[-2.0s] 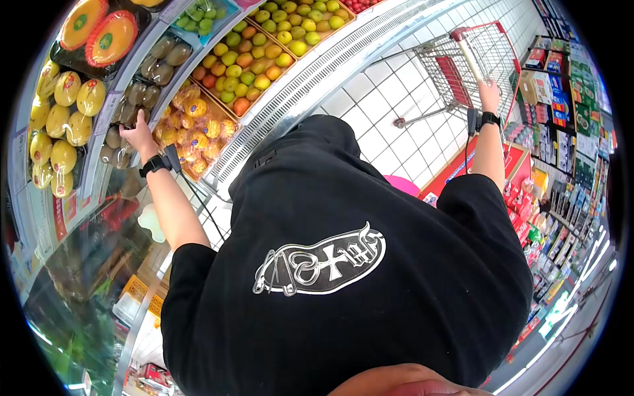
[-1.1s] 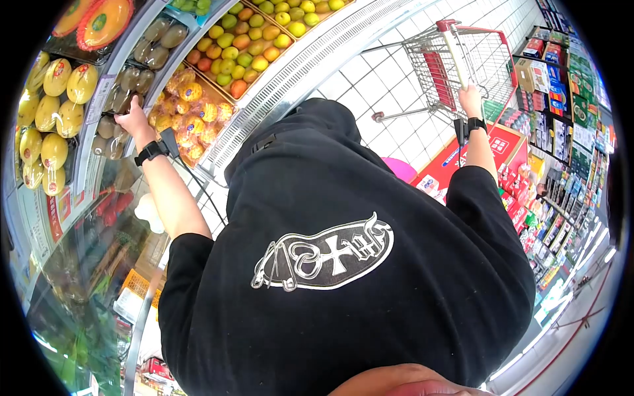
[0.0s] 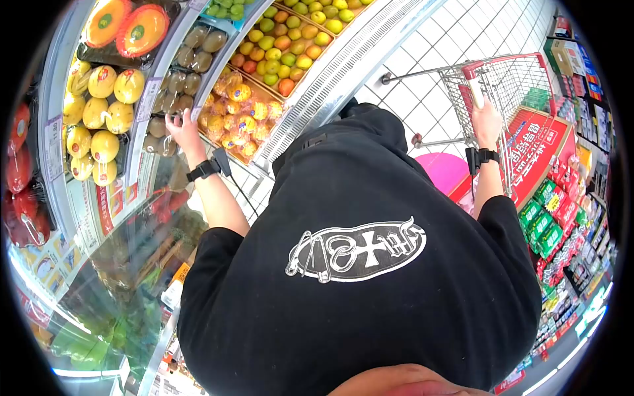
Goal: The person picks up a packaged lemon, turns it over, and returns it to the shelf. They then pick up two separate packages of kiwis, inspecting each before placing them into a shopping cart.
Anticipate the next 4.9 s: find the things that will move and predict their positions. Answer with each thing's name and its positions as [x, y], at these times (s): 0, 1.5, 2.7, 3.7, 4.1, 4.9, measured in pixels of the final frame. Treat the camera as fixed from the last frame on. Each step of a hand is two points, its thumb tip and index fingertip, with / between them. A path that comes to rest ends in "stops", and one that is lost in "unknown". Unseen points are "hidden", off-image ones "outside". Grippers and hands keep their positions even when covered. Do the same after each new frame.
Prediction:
red-trimmed wire shopping cart: [497, 104] [460, 120] [503, 129] [500, 103] [489, 103] [450, 94]
left hand: [188, 110]/[168, 114] [185, 124]/[170, 129] [474, 128]/[485, 106] [439, 90]/[454, 66] [421, 90]/[437, 66] [238, 81]/[230, 67]
right hand: [478, 101]/[481, 98] [443, 63]/[452, 54] [499, 207]/[510, 213] [492, 175]/[488, 180] [485, 175]/[482, 181] [364, 12]/[353, 10]

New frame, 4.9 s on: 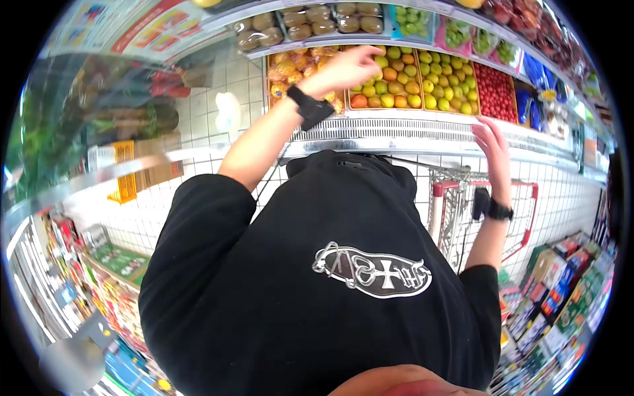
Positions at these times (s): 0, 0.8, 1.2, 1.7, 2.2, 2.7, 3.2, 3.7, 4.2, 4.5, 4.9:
wrapped tray of eight kiwis: [309, 21] [309, 21] [309, 21] [308, 23] [311, 25] [317, 52] [337, 86] [360, 95] [374, 98] stops
left hand: [379, 69]/[380, 54] [296, 38]/[298, 40] [294, 25]/[298, 33] [300, 29]/[300, 30] [282, 31]/[287, 34] [276, 62]/[285, 60] [333, 84]/[324, 68] [360, 96]/[355, 73] [364, 82]/[366, 73] [351, 70]/[364, 69] [337, 60]/[366, 70]
right hand: [487, 127]/[480, 118] outside outside outside outside [327, 9]/[321, 9] [353, 48]/[356, 37] [393, 91]/[419, 56] [399, 101]/[433, 64] [400, 98]/[430, 60] [403, 109]/[432, 65]

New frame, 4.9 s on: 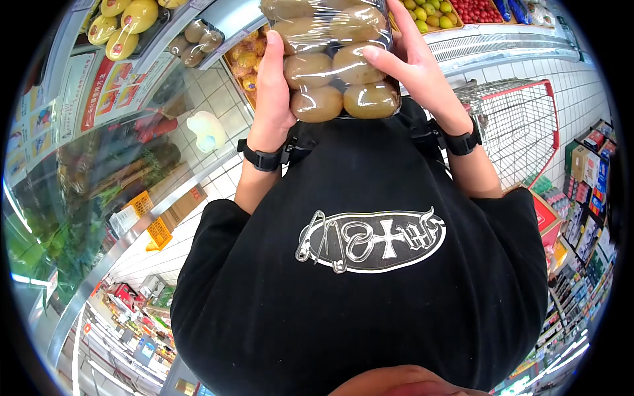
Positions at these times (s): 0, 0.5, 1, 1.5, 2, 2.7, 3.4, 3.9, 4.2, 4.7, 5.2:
wrapped tray of eight kiwis: [334, 51] [339, 50] [342, 53] [341, 62] [349, 64] [333, 68] [290, 94] [239, 137] [219, 153] [202, 164] [223, 143]
left hand: [265, 34]/[308, 28] [268, 34]/[312, 29] [275, 46]/[307, 39] [300, 70]/[317, 45] [307, 89]/[316, 53] [312, 104]/[292, 44] [288, 137]/[258, 56] [270, 171]/[227, 90] [245, 173]/[202, 106] [203, 160]/[181, 132] [202, 139]/[202, 101]
right hand: [365, 52]/outside [382, 45]/outside [394, 26]/[380, 7] [383, 55]/[380, 13] [397, 90]/[389, 9] [384, 90]/[373, 28] [346, 85]/[340, 56] [308, 92]/[304, 84] [268, 106]/[269, 87] [240, 135]/[244, 106] [269, 129]/[271, 92]

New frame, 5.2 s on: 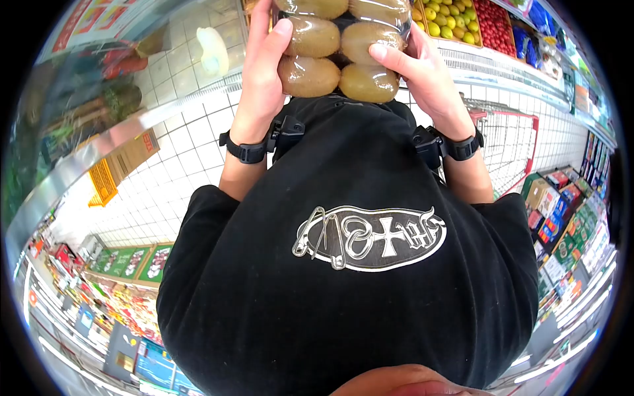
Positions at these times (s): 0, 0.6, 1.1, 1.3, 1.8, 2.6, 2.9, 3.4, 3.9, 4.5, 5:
wrapped tray of eight kiwis: [342, 28] [389, 40] [542, 115] [544, 157] [502, 143] [468, 110] [473, 116] [473, 116] hidden hidden hidden
left hand: [285, 16]/outside [370, 33]/outside [415, 57]/[418, 31] [447, 68]/[446, 49] [463, 104]/[461, 96] [430, 110]/[424, 103] [434, 110]/[428, 102] [415, 70]/[412, 56] outside outside outside
right hand: [374, 48]/[369, 16] [420, 42]/[401, 25] [537, 126]/[524, 106] [536, 164]/[532, 156] [483, 143]/[481, 145] [451, 118]/[451, 122] [461, 126]/[458, 127] [540, 117]/[540, 111] [506, 61]/[501, 48] [500, 98]/[497, 90] [501, 87]/[497, 79]

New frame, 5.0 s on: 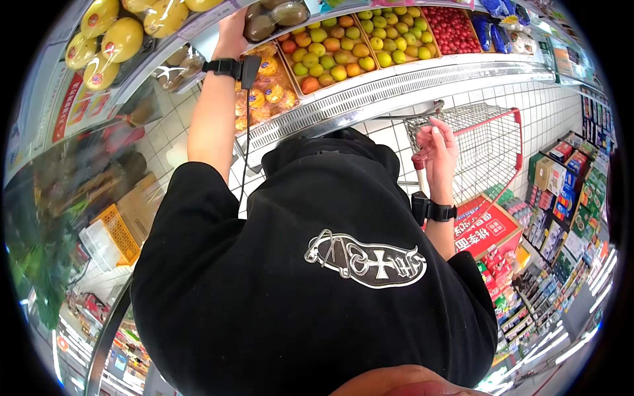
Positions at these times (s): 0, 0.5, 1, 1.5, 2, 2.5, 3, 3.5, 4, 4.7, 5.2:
wrapped tray of six kiwis: [275, 17] [247, 107] [232, 146] [239, 157] [268, 141] [290, 154] [291, 167] [284, 169] [282, 156] [279, 152] [279, 152]
left hand: [247, 1]/[251, 3] [229, 106]/[229, 95] [204, 161]/[191, 140] [187, 179]/[187, 145] [216, 175]/[208, 140] [251, 193]/[213, 147] [257, 187]/[232, 152] [236, 188]/[223, 159] [234, 176]/[234, 151] [248, 183]/[241, 145] [255, 200]/[228, 153]
right hand: [435, 128]/[431, 119] [357, 96]/[346, 80] [265, 155]/[248, 101] [276, 189]/[257, 98] [327, 97]/[306, 69] [336, 81]/[317, 84] [321, 123]/[308, 92] [317, 185]/[337, 69] [319, 188]/[332, 81] [315, 163]/[322, 87] [323, 141]/[333, 82]

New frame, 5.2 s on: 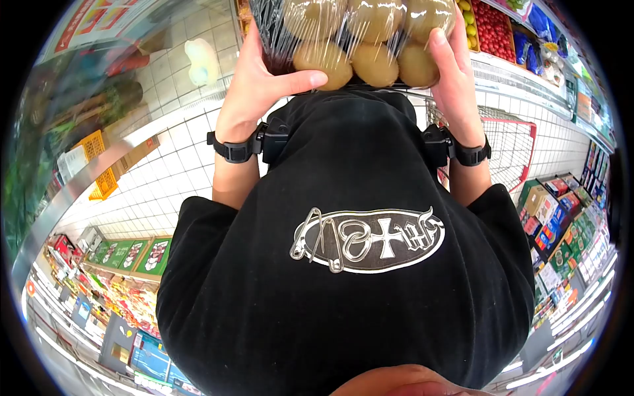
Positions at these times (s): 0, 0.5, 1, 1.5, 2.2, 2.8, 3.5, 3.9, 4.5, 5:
wrapped tray of six kiwis: [357, 38] [349, 41] [334, 53] [371, 41] [515, 123] [479, 166] [450, 146] [447, 145] hidden hidden
left hand: [317, 76]/[296, 17] [291, 50]/[282, 9] [271, 43]/[282, 12] outside [525, 126]/[526, 110] [500, 91]/[493, 79] [448, 75]/[438, 63] [458, 80]/[446, 70] [395, 26]/[381, 11] outside
right hand: [431, 31]/outside [407, 48]/[431, 9] [418, 35]/[401, 17] [412, 31]/[386, 6] [528, 135]/[521, 118] [486, 168]/[481, 174] [455, 146]/[452, 150] [451, 149]/[449, 152] [511, 128]/[511, 124] [505, 44]/[503, 33]

